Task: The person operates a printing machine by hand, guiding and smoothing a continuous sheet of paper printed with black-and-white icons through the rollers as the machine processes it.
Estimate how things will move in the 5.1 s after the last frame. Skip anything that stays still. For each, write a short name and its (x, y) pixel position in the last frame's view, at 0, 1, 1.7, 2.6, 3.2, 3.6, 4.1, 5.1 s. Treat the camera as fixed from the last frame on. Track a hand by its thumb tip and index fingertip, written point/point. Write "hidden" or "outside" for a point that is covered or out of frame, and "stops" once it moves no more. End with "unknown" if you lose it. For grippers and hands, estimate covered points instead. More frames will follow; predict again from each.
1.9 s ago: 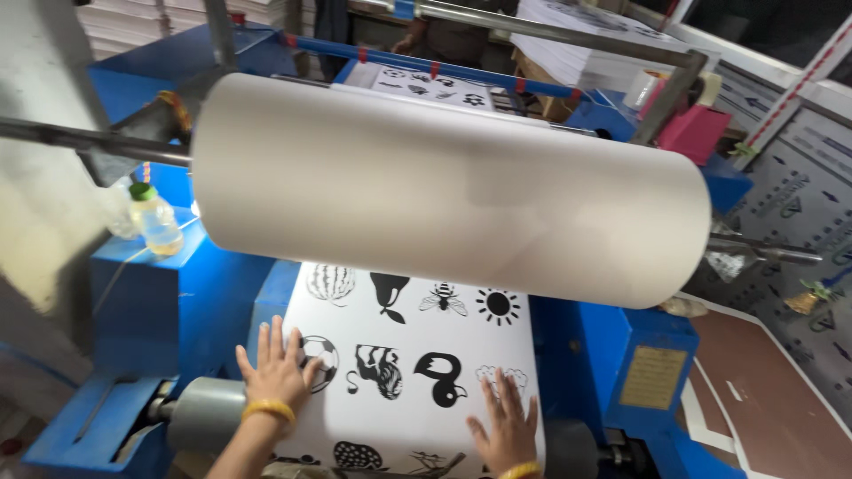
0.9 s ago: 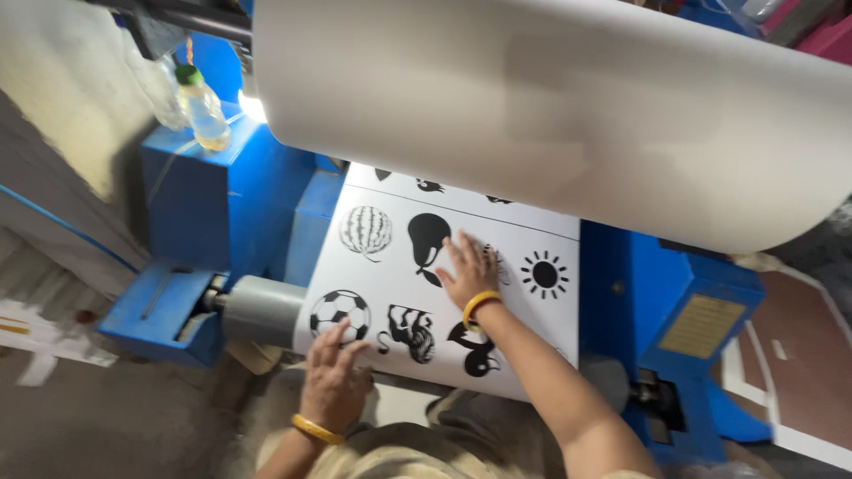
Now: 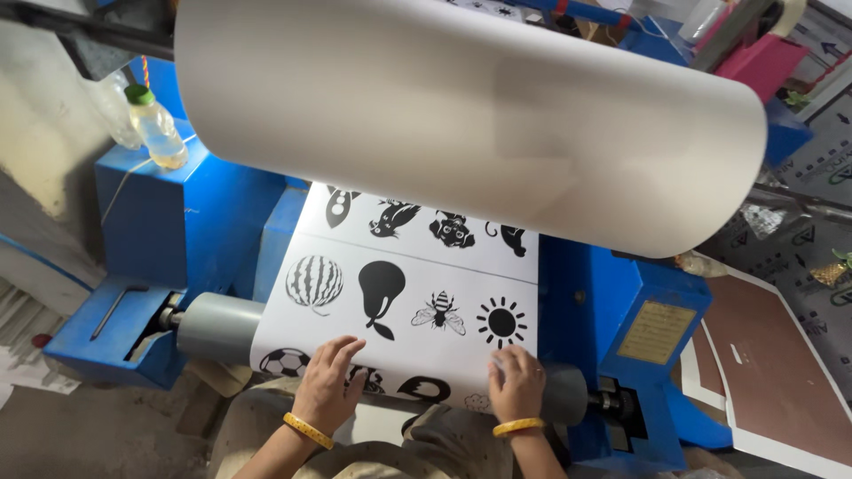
left hand: (360, 374)/(359, 340) (396, 287)/(388, 277) (409, 295)/(407, 290) (407, 305)/(409, 285) (402, 305)/(392, 272) (393, 298)/(380, 263) (480, 365)/(486, 327) (330, 359)/(301, 316)
right hand: (491, 364)/(496, 355) (478, 389)/(484, 381) (481, 394)/(485, 384) (481, 388)/(488, 365) (466, 395)/(475, 360) (458, 404)/(466, 368) (453, 418)/(462, 380) (342, 335)/(350, 291)

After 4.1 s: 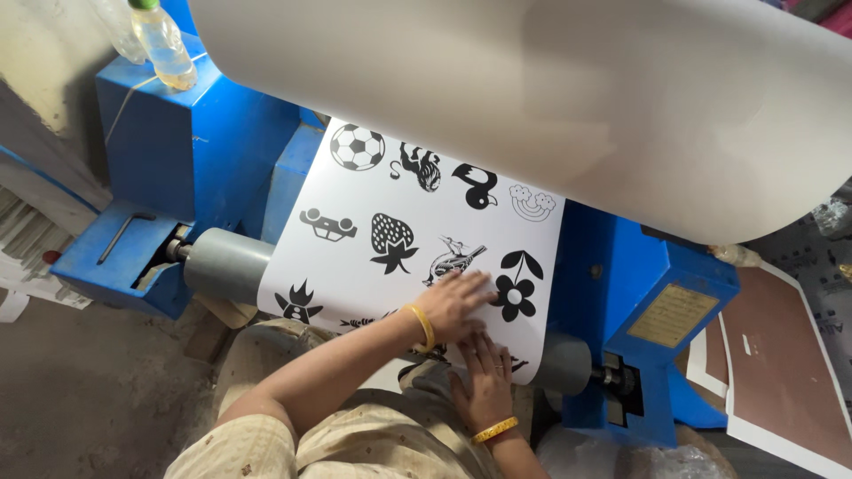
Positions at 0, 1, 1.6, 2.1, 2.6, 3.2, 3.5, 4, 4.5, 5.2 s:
left hand: (484, 326)/(495, 289) (333, 305)/(307, 259) (322, 326)/(298, 281) (361, 346)/(355, 297) (346, 346)/(340, 298) (397, 289)/(388, 246) (489, 340)/(498, 296) (397, 224)/(381, 186) (350, 275)/(327, 227) (348, 300)/(324, 254)
right hand: (451, 373)/(464, 339) (347, 282)/(358, 238) (516, 299)/(546, 275) (471, 364)/(491, 325) (450, 339)/(471, 307) (437, 379)/(452, 340) (436, 390)/(449, 355) (444, 394)/(452, 361) (394, 300)/(406, 259) (436, 239)/(454, 204)

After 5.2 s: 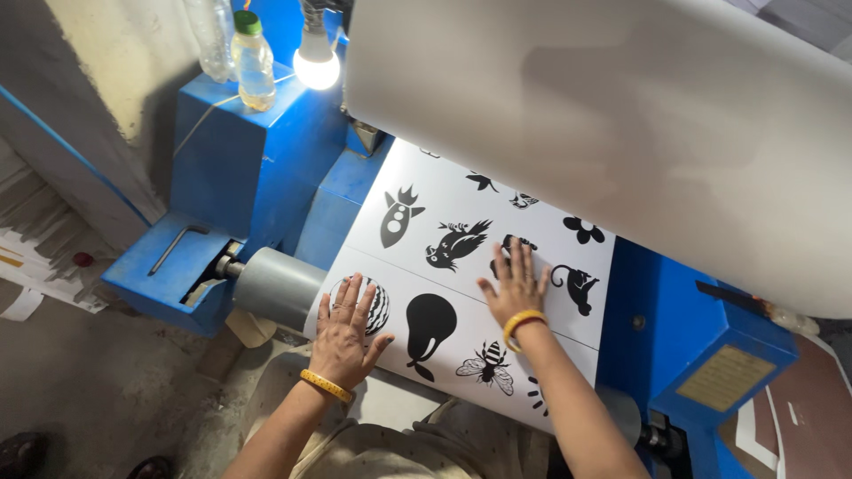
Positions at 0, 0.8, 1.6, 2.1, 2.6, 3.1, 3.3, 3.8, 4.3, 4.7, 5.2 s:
white paper sheet printed with black icons: (466, 286) (463, 277) (468, 277) (475, 272) (484, 276) (480, 267) (474, 270) (467, 280) (466, 283) stops
left hand: (391, 337)/(371, 286) (485, 360)/(482, 306) (488, 377)/(501, 328) (485, 364)/(480, 311) (512, 351)/(501, 303) (481, 348)/(470, 301) (453, 376)/(451, 327) (430, 409)/(438, 362) (392, 369)/(388, 327) (453, 358)/(448, 314) (493, 334)/(494, 292)
right hand: (478, 278)/(497, 244) (518, 427)/(545, 391) (438, 420)/(444, 375) (499, 394)/(519, 354) (373, 477)/(358, 444) (520, 370)/(553, 331) (485, 390)/(508, 347) (511, 295)/(529, 267) (506, 341)/(529, 314) (502, 403)/(521, 371) (495, 437)/(508, 405)

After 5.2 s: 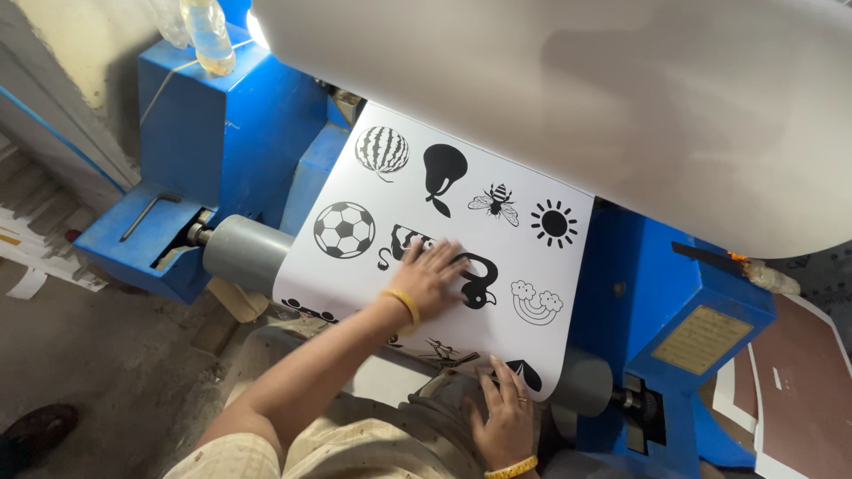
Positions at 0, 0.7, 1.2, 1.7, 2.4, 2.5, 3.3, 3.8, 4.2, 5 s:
white paper sheet printed with black icons: (439, 253) (440, 247) (439, 246) (447, 244) (453, 253) (456, 257) (437, 256) (436, 245) (438, 249) (442, 247)
left hand: (465, 298)/(468, 257) (365, 287)/(351, 246) (356, 322)/(333, 273) (349, 346)/(332, 295) (432, 278)/(427, 235) (460, 290)/(460, 246) (380, 274)/(366, 231) (362, 316)/(347, 267) (387, 306)/(373, 256) (397, 274)/(387, 227)
right hand: (468, 399)/(481, 367) (425, 358)/(439, 321) (422, 266)/(437, 234) (444, 241)/(463, 216) (459, 284)/(481, 255) (459, 303)/(487, 269) (439, 370)/(456, 335) (425, 358)/(444, 316) (471, 338)/(499, 299) (496, 323)/(524, 289)

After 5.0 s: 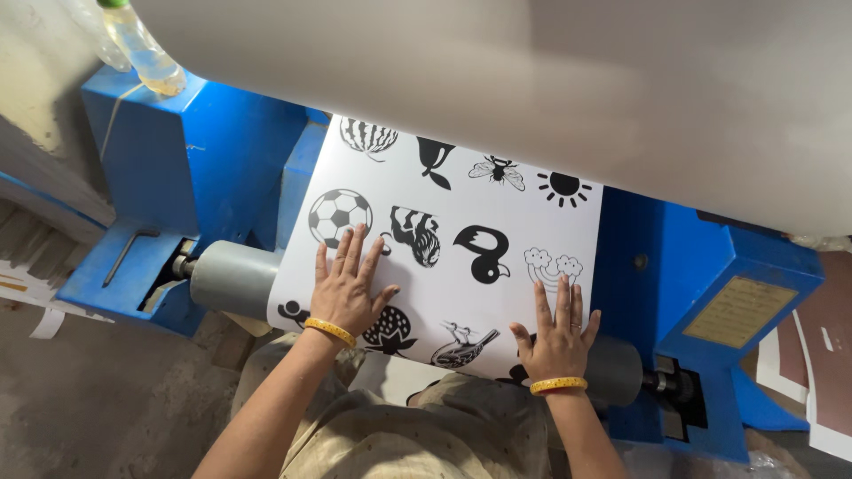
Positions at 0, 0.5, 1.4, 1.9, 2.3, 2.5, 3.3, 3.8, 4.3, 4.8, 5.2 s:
left hand: (396, 287)/(378, 236) (392, 283)/(376, 234) (396, 282)/(377, 244) (474, 358)/(476, 312) (464, 325)/(460, 296) (432, 298)/(424, 274) (343, 285)/(326, 260) (439, 300)/(419, 247) (448, 243)/(433, 193) (339, 278)/(308, 234) (329, 329)/(306, 274)
right hand: (511, 325)/(539, 284) (509, 318)/(537, 282) (515, 348)/(540, 317) (509, 360)/(544, 323) (514, 359)/(547, 322) (514, 345)/(544, 312) (477, 308)/(505, 274) (509, 321)/(544, 289) (467, 359)/(486, 315) (496, 242)/(521, 203) (427, 239)/(445, 199)

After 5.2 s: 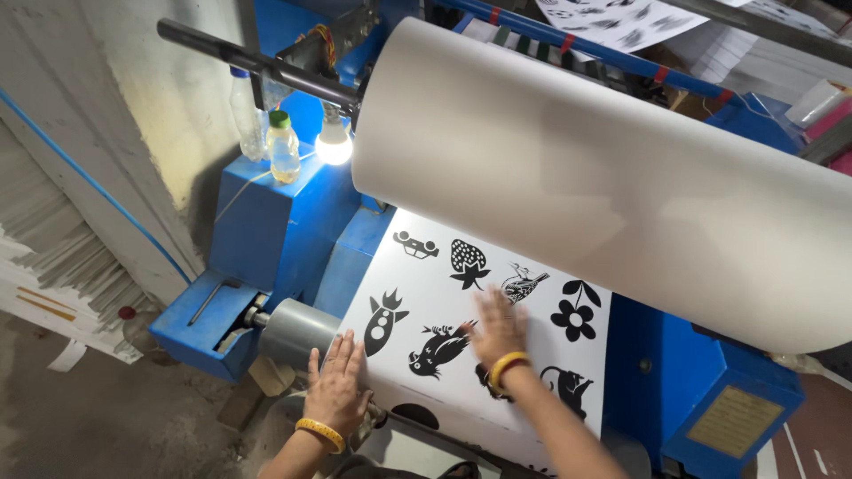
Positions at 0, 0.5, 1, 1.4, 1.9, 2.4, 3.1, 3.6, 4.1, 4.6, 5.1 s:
left hand: (370, 393)/(358, 340) (393, 397)/(389, 349) (494, 405)/(497, 357) (506, 384)/(511, 349) (402, 327)/(396, 295) (361, 379)/(351, 351) (451, 395)/(449, 347) (501, 384)/(501, 339) (397, 354)/(385, 315) (370, 393)/(355, 353) (384, 385)/(373, 344)
right hand: (462, 323)/(479, 290) (505, 348)/(522, 334) (540, 426)/(565, 398) (520, 445)/(535, 405) (497, 414)/(516, 377) (496, 352)/(515, 321) (538, 414)/(563, 387) (522, 434)/(545, 400) (520, 388)/(544, 360) (426, 353)/(437, 315) (526, 327)/(550, 301)

